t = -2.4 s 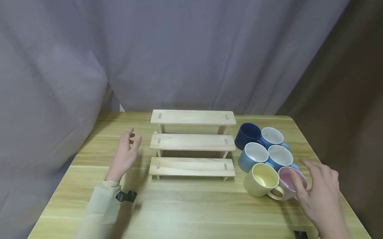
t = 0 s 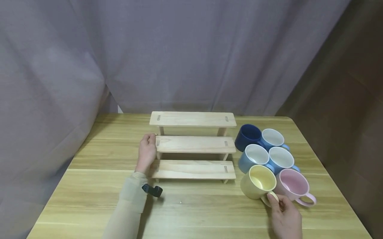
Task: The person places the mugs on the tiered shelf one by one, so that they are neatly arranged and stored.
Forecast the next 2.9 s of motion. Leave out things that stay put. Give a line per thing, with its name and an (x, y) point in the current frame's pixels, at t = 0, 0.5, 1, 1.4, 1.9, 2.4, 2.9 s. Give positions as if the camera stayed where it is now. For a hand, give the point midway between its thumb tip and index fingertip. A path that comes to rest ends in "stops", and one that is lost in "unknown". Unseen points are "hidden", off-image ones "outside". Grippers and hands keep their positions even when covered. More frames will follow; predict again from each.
yellow mug: (259, 182) (258, 183) (259, 180) (258, 176) (253, 167) (239, 156) (217, 136)
right hand: (275, 195) (275, 194) (279, 192) (280, 188) (275, 178) (262, 163) (240, 143)

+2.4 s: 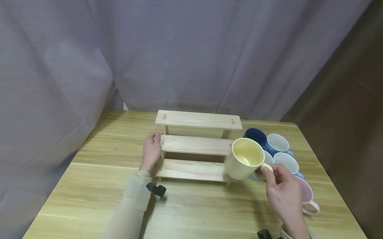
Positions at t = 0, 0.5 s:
yellow mug: (245, 159) (223, 138)
right hand: (267, 168) (246, 146)

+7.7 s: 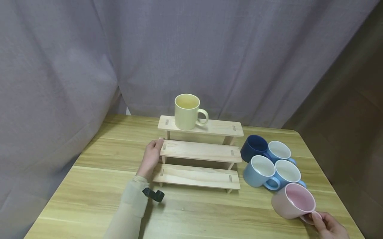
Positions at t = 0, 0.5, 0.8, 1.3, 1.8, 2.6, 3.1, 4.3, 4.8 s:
pink mug: (294, 201) (294, 201) (294, 201) (298, 203) (308, 200) (322, 184) (315, 164) (239, 111) (225, 111)
right hand: (315, 214) (315, 216) (315, 215) (321, 213) (330, 209) (352, 195) (342, 175) (262, 112) (247, 110)

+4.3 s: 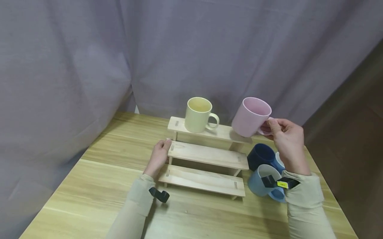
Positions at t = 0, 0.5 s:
pink mug: (251, 118) (237, 116)
right hand: (273, 120) (258, 117)

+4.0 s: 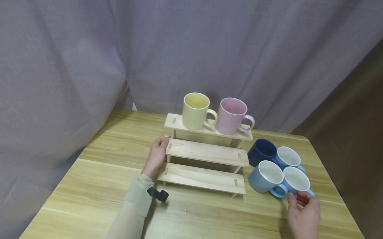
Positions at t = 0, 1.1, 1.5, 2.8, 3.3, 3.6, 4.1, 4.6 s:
light blue mug with white inside: (266, 177) (265, 178) (264, 178) (266, 180) (275, 186) (279, 184) (269, 180) (248, 172)
right hand: (301, 193) (287, 190) (284, 189) (284, 190) (298, 196) (302, 194) (294, 188) (273, 176)

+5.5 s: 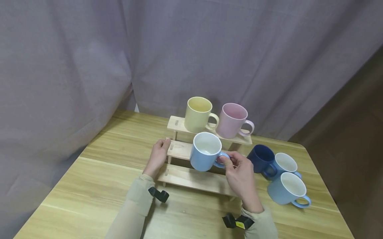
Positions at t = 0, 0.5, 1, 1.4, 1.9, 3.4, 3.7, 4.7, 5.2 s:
light blue mug with white inside: (206, 152) (198, 146) (192, 144) (190, 143) stops
right hand: (226, 155) (218, 150) (211, 147) (209, 146) (207, 146) (240, 154) (279, 163) (313, 189) (311, 190)

